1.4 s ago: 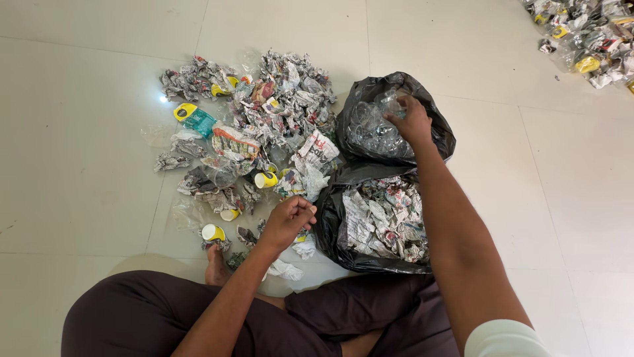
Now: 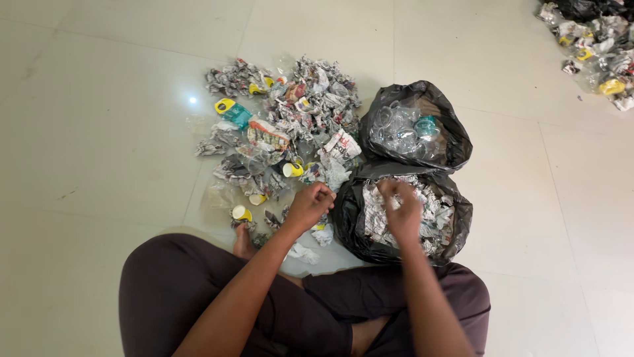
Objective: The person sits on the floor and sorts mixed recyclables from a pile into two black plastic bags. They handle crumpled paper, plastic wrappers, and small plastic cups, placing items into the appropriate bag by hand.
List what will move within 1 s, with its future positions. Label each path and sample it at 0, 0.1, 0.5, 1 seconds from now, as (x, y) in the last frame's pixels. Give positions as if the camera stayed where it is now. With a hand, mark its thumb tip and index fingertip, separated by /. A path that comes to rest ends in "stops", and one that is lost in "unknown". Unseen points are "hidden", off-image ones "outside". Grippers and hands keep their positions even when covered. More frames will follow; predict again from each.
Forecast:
left hand: (333, 195)/(330, 196) (328, 191)/(326, 192) (311, 184)/(311, 184) (282, 171)/(283, 169)
right hand: (382, 187)/(384, 187) (351, 222)/(350, 217) (293, 285)/(297, 282) (297, 277)/(305, 278)

